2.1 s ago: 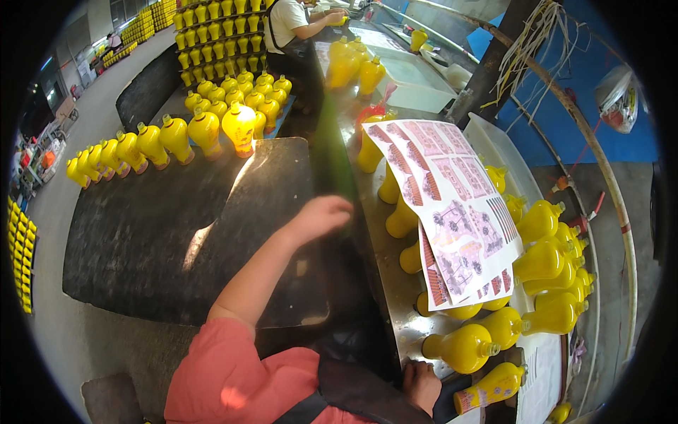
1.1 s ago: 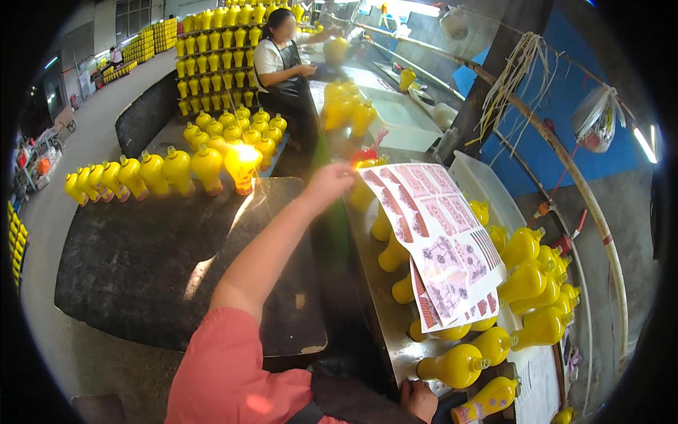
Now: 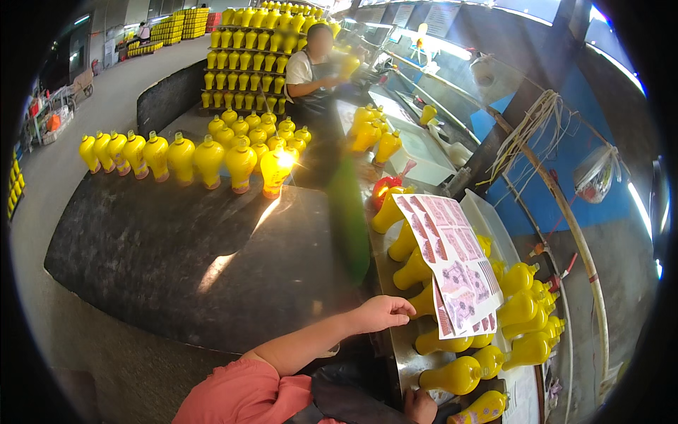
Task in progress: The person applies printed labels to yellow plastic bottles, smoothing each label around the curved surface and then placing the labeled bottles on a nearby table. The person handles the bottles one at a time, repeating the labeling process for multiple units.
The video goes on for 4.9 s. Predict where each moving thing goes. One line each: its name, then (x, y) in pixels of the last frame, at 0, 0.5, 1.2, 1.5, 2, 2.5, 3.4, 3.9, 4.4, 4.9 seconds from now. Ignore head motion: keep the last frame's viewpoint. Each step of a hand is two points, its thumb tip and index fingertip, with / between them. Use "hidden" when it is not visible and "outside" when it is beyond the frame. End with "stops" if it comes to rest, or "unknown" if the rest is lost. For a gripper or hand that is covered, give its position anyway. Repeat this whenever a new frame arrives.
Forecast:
left hand: (406, 321)/(412, 315) (408, 328)/(412, 322) (408, 321)/(414, 315) (406, 316)/(411, 309) (404, 306)/(409, 300) (395, 218)/(396, 206) (383, 135)/(380, 126) (386, 136)/(389, 129) (383, 139)/(388, 137) (391, 143)/(380, 137)
right hand: (407, 386)/(412, 390) (410, 386)/(415, 390) (409, 387)/(414, 391) (407, 390)/(412, 394) (443, 410)/(440, 411) (541, 344)/(538, 351) (466, 331)/(455, 309) (467, 335)/(446, 318) (460, 342)/(442, 324) (460, 339)/(443, 320)

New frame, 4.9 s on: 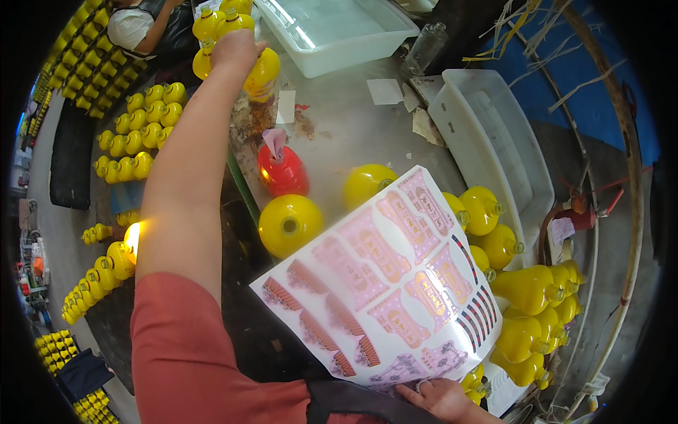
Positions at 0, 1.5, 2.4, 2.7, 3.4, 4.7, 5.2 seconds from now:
brown scraper: hidden (485, 403) (450, 422) outside (435, 414) (432, 416) (446, 420)
yellow bottle with patterned base: (262, 73) (245, 101) (245, 101) hidden hidden hidden hidden
left hand: (266, 44)/(244, 46) outside outside outside (460, 390)/(467, 366) (447, 405)/(464, 372) (449, 405)/(469, 377)
right hand: (415, 395)/(394, 381) (492, 378)/(496, 371) (468, 411)/(462, 405) (452, 422)/(448, 416) (459, 402)/(471, 390) (453, 402)/(475, 388) (464, 407)/(478, 394)

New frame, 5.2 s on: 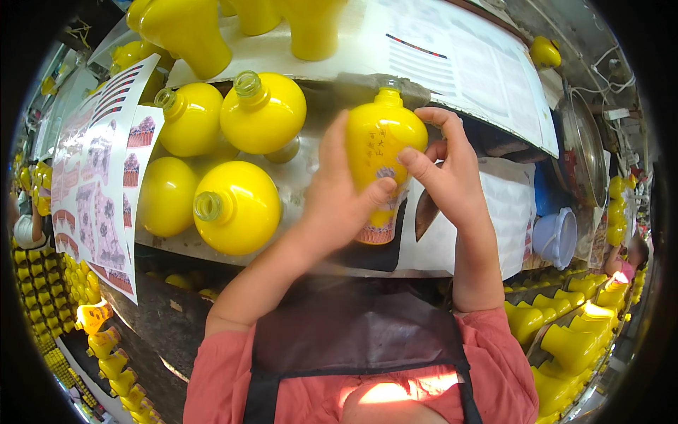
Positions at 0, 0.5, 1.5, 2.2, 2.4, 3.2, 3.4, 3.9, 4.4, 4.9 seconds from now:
brown scraper: (425, 213) (424, 208) (421, 216) (406, 230) (406, 231) (426, 218) (427, 209) (426, 206) (428, 205) (439, 206)
left hand: (390, 185)/(338, 114) (400, 187)/(345, 118) (397, 181)/(355, 108) (380, 177)/(390, 124) (381, 178)/(391, 125) (386, 186)/(339, 113) (392, 188)/(345, 116) (399, 188)/(349, 115) stops
right hand: (403, 156)/(417, 118) (399, 144)/(417, 113) (399, 152)/(410, 109) (392, 175)/(414, 122) (391, 176)/(413, 121) (404, 163)/(424, 103) (398, 148)/(415, 108) (394, 144)/(415, 111) (402, 159)/(383, 127) (407, 161)/(393, 119)

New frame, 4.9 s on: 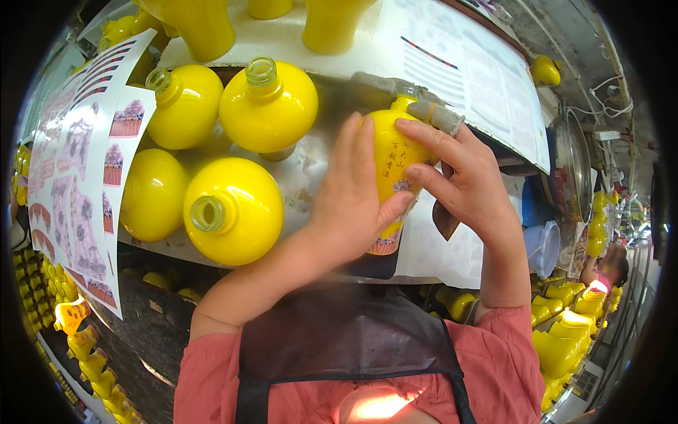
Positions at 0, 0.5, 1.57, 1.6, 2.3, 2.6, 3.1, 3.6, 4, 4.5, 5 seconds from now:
yellow bottle with flower decals: (395, 167) (394, 167) (393, 170) (393, 170) (384, 166) (381, 163) (379, 160) (379, 160) (380, 160) (382, 162) (386, 166)
brown scraper: (445, 218) (436, 229) (446, 187) (446, 187) (436, 237) (403, 251) (403, 250) (400, 251) (401, 251) (404, 253) (424, 226)
left hand: (403, 195)/(365, 118) (403, 142)/(371, 106) (412, 166)/(385, 109) (412, 166)/(385, 109) (344, 169)/(343, 127) (354, 188)/(338, 142) (360, 188)/(342, 136) (371, 192)/(343, 136) (369, 192)/(343, 136) (374, 195)/(337, 130) (396, 167)/(353, 106)
right hand: (415, 171)/(406, 127) (412, 167)/(423, 122) (409, 122)/(429, 124) (410, 122)/(429, 124) (425, 172)/(423, 145) (396, 194)/(411, 148) (393, 190)/(409, 146) (393, 189)/(406, 148) (394, 192)/(407, 148) (394, 193)/(415, 145) (417, 159)/(426, 125)

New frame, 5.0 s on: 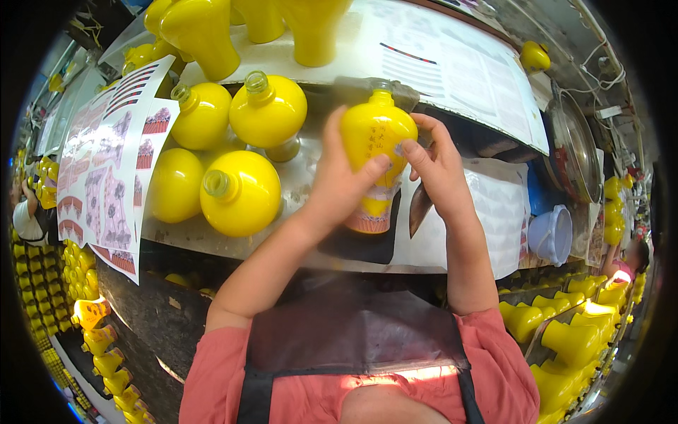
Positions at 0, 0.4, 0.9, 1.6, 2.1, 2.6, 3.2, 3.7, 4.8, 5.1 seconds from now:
yellow bottle with flower decals: (376, 157) (378, 158) (379, 158) (378, 157) (378, 157) (375, 158) (377, 168) (379, 171) (379, 169) (375, 165)
brown scraper: (418, 210) (413, 206) (412, 205) (413, 205) (414, 204) (423, 212) (429, 234) (432, 235) (413, 229) (420, 219)
left hand: (383, 156)/(343, 108) (372, 120)/(361, 104) (362, 118)/(360, 102) (365, 133)/(354, 103) (387, 169)/(341, 112) (338, 128)/(350, 107) (346, 150)/(353, 114) (347, 152)/(351, 110) (371, 149)/(357, 112) (349, 144)/(347, 104)
right hand: (401, 146)/(412, 118) (388, 143)/(405, 116) (389, 143)/(405, 117) (391, 143)/(405, 117) (392, 142)/(405, 116) (408, 140)/(404, 123) (415, 168)/(413, 127) (420, 174)/(416, 126) (397, 172)/(413, 123) (405, 150)/(407, 110)

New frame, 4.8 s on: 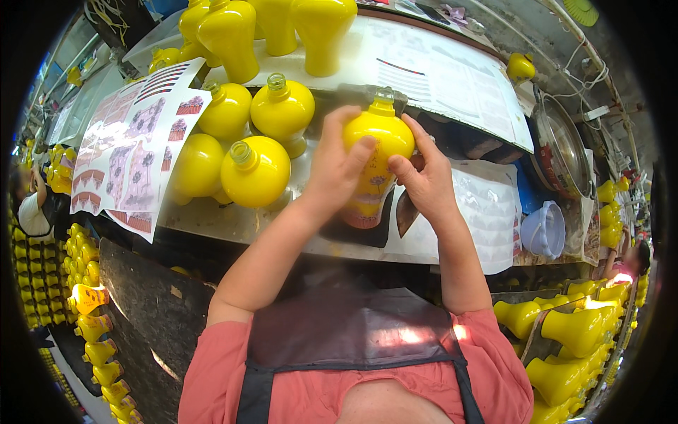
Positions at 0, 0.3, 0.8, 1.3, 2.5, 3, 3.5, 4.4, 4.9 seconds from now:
brown scraper: (406, 213) (412, 204) (410, 201) (398, 219) (394, 211) (406, 209) (399, 219) (400, 218) (403, 199)
left hand: (366, 137)/(356, 111) (349, 134)/(347, 106) (353, 149)/(338, 117) (362, 171)/(332, 125) (368, 164)/(366, 120) (366, 161)/(354, 114) (357, 171)/(337, 129) (358, 171)/(338, 130) (376, 181)/(340, 128)
right hand: (389, 161)/(403, 122) (395, 142)/(398, 112) (393, 147)/(399, 120) (381, 171)/(404, 131) (380, 162)/(405, 122) (393, 154)/(405, 122) (384, 173)/(407, 130) (383, 171)/(407, 131) (387, 148)/(405, 117)

